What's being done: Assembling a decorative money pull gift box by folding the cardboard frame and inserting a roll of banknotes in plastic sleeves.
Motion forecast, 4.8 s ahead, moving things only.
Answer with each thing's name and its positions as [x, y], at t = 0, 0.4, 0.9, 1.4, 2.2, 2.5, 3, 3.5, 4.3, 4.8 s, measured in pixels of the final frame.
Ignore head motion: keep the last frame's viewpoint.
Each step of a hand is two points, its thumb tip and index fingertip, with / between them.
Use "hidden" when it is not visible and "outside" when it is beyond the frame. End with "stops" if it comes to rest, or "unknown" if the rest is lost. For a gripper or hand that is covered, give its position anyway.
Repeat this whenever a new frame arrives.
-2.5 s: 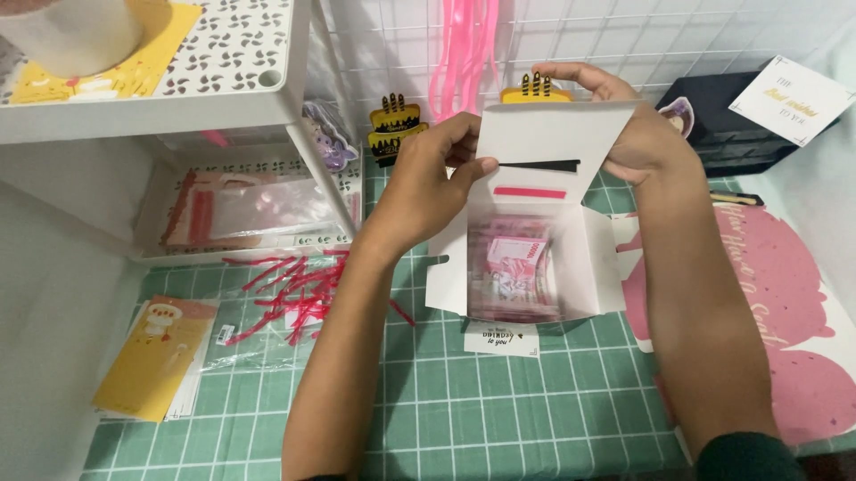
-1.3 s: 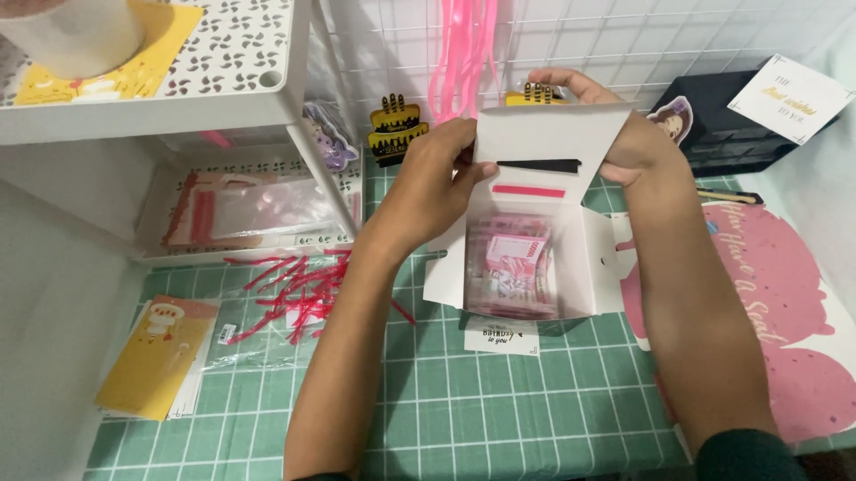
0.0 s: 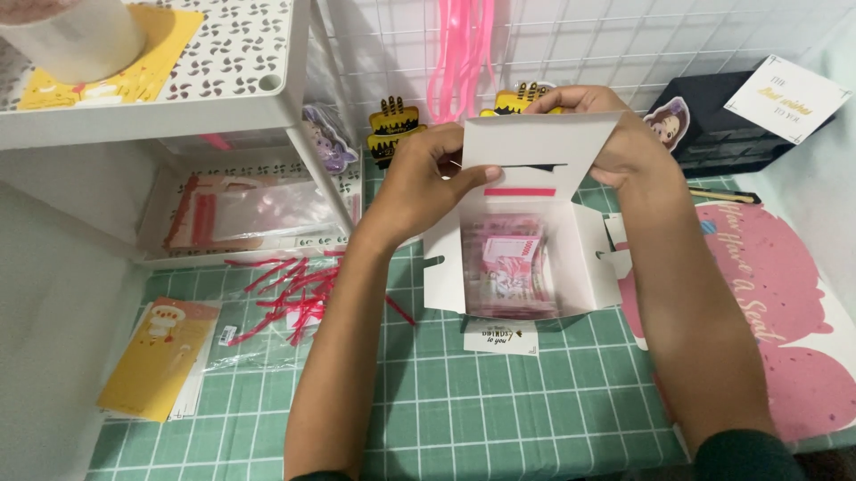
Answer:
gold and black cake topper: [527, 104] [515, 106] [520, 106] [523, 109] [545, 98] [559, 92] [562, 90] [558, 92] [550, 80] [550, 82]
left hand: [498, 170]/[500, 158] [496, 171]/[487, 165] [488, 165]/[478, 173] [489, 166]/[441, 170] [502, 171]/[475, 125] [499, 164]/[476, 127] [502, 164]/[483, 135] [512, 165]/[511, 172] [505, 163]/[499, 150] [506, 165]/[500, 156]
right hand: [534, 125]/[529, 119] [530, 126]/[521, 90] [532, 127]/[520, 84] [535, 136]/[517, 89] [613, 43]/[537, 63] outside/[609, 3] [603, 174]/[631, 33] [558, 173]/[587, 92] [534, 212]/[557, 194] [517, 224]/[550, 209]

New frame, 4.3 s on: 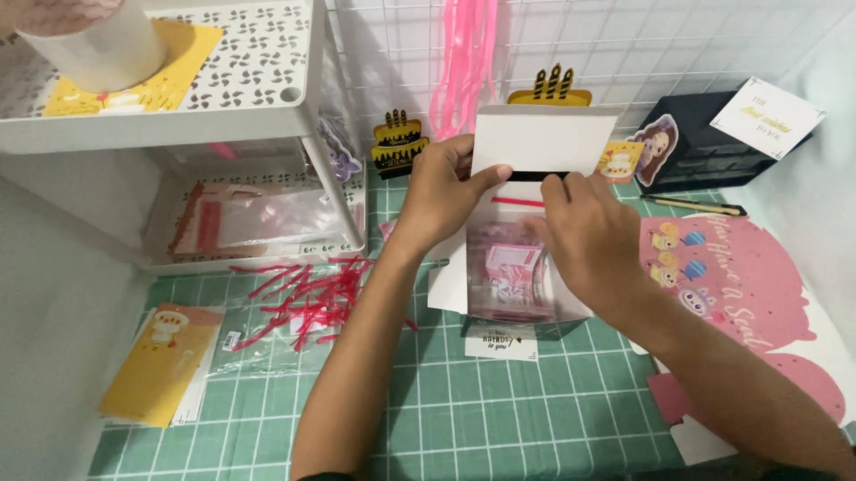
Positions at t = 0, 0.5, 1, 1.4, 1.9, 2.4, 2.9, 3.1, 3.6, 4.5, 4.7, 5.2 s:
left hand: [507, 173]/[501, 160] [508, 174]/[502, 165] [501, 174]/[497, 159] [513, 174]/[509, 153] [498, 172]/[498, 164] [489, 158]/[492, 160] [508, 176]/[513, 154] [513, 181]/[515, 156] [509, 179]/[514, 158] [510, 191]/[514, 150] stops
right hand: [534, 219]/[556, 202] [518, 230]/[550, 215] [537, 231]/[541, 209] [541, 207]/[538, 204] [539, 189]/[560, 177] [538, 179]/[544, 179] [561, 182]/[542, 173] [557, 190]/[551, 168] [555, 194]/[557, 205] [562, 176]/[593, 176] [559, 176]/[590, 167] [560, 175]/[576, 168]

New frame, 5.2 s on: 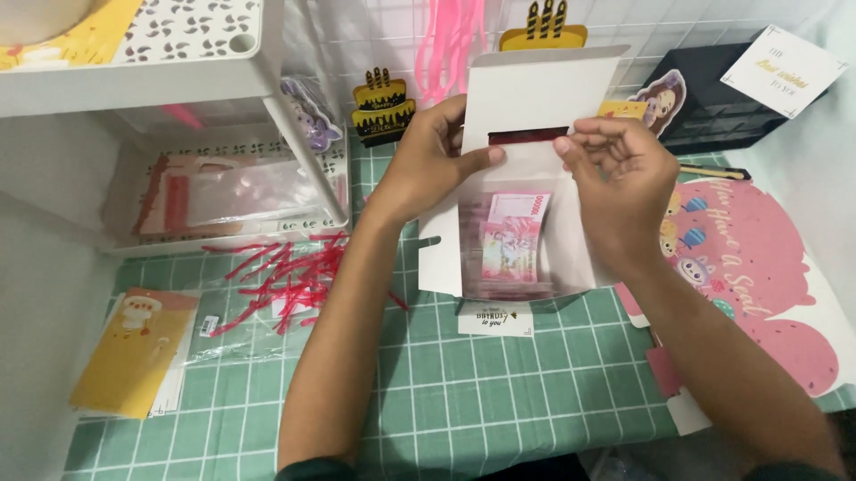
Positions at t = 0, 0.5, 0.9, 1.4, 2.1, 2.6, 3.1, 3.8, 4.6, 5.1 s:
gold and black cake topper: [543, 37] [547, 38] [547, 39] [548, 38] [551, 41] [554, 39] [552, 37] [550, 39] [563, 46] [545, 36]
left hand: [505, 156]/[509, 110] [505, 155]/[509, 109] [506, 155]/[511, 110] [506, 150]/[508, 112] [515, 151]/[510, 129] [512, 148]/[510, 133] [511, 145]/[510, 134] [508, 144]/[511, 126] [504, 148]/[505, 132] [501, 148]/[500, 131]
right hand: [558, 136]/[576, 127] [558, 131]/[583, 128] [560, 132]/[585, 129] [554, 135]/[622, 94] [557, 135]/[626, 89] [560, 135]/[624, 90] [559, 131]/[620, 93] [560, 135]/[618, 87] [496, 125]/[494, 134] [500, 134]/[497, 137]

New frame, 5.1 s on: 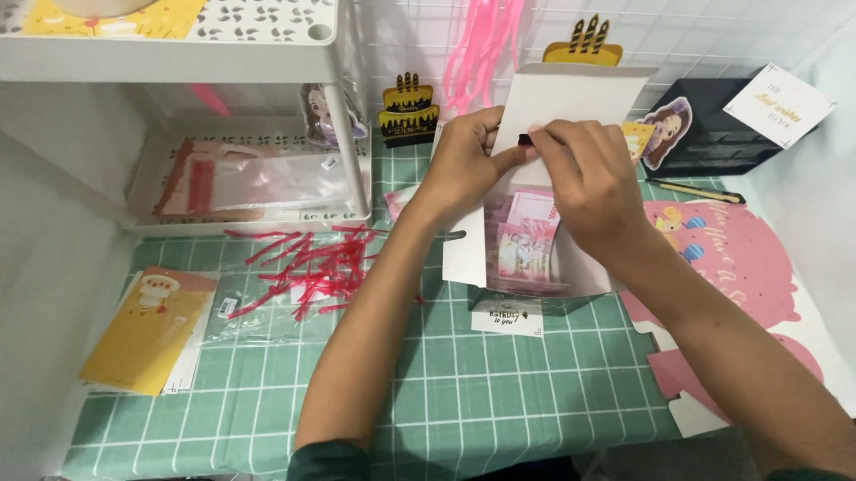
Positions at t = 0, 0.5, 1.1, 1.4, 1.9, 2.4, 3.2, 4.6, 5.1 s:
gold and black cake topper: [583, 53] [598, 54] [613, 56] [611, 58] [611, 58] [597, 55] [566, 47] hidden hidden
left hand: [533, 153]/[534, 137] [537, 155]/[536, 145] [541, 156]/[531, 158] [539, 158]/[529, 157] [541, 159]/[525, 159] [536, 159]/[532, 152] [547, 161]/[530, 81] [516, 133]/[516, 127] [517, 122]/[513, 142]
right hand: [539, 137]/[535, 140] [539, 144]/[535, 147] [537, 152]/[537, 153] [541, 159]/[542, 151] [542, 157]/[545, 158] [581, 147]/[590, 138] [582, 152]/[613, 137] [600, 156]/[597, 145] [598, 151]/[591, 147]

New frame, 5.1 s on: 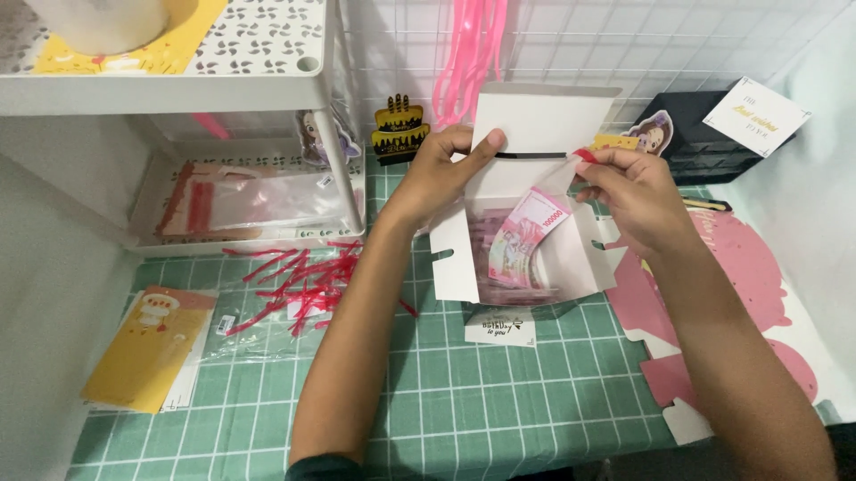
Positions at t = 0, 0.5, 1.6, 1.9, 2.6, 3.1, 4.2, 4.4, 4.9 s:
strip of pink banknotes in plastic sleeves: [522, 239] [523, 238] [524, 249] [524, 256] [527, 255] [527, 256] [525, 252] [527, 252] [533, 232]
left hand: [498, 140]/[497, 159] [501, 159]/[498, 150] [516, 165]/[521, 151] [524, 164]/[529, 148] [536, 178]/[534, 159] [533, 175]/[535, 161] [535, 173]/[536, 163] [533, 175]/[535, 161] [523, 160]/[498, 182]
right hand: [577, 165]/[571, 162] [578, 163]/[574, 163] [579, 183]/[575, 189] [577, 202]/[569, 200] [564, 177]/[563, 188] [576, 171]/[577, 180] [598, 181]/[549, 189] [594, 184]/[557, 186] [590, 191]/[589, 180]

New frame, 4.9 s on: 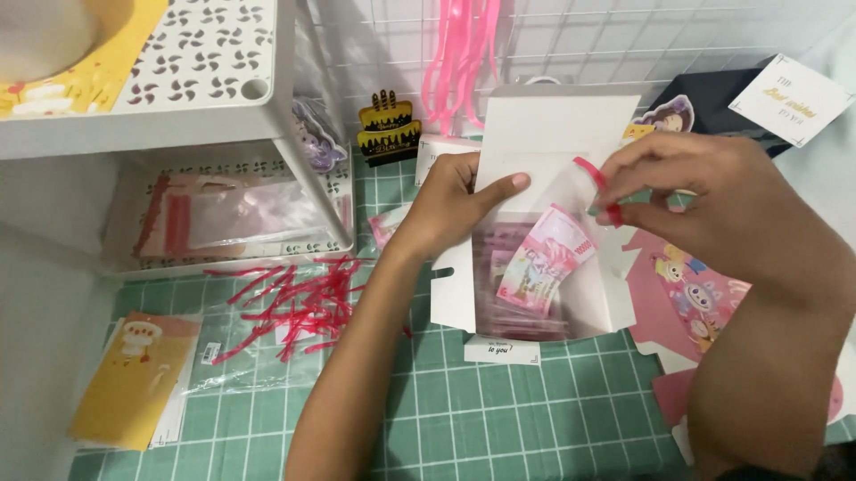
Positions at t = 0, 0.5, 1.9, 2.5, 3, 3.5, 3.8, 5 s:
white cardboard gift box: [538, 230] [534, 230] [538, 230] [539, 229] [540, 228] [528, 211] [533, 210] [528, 226]
strip of pink banknotes in plastic sleeves: [538, 262] [523, 267] [523, 259] [523, 265] [522, 263] [516, 245] [525, 245] [517, 260]
left hand: [526, 177]/[497, 202] [526, 175]/[498, 202] [520, 170]/[501, 196] [527, 182]/[520, 195] [518, 179]/[516, 192] [505, 163]/[513, 158] [510, 171]/[512, 157] [502, 172]/[511, 162]
right hand: [603, 216]/[602, 204] [581, 233]/[569, 243] [576, 176]/[572, 161] [549, 163]/[557, 155] [574, 169]/[578, 139] [546, 166]/[577, 134] [546, 150]/[566, 125] [586, 185]/[602, 160]

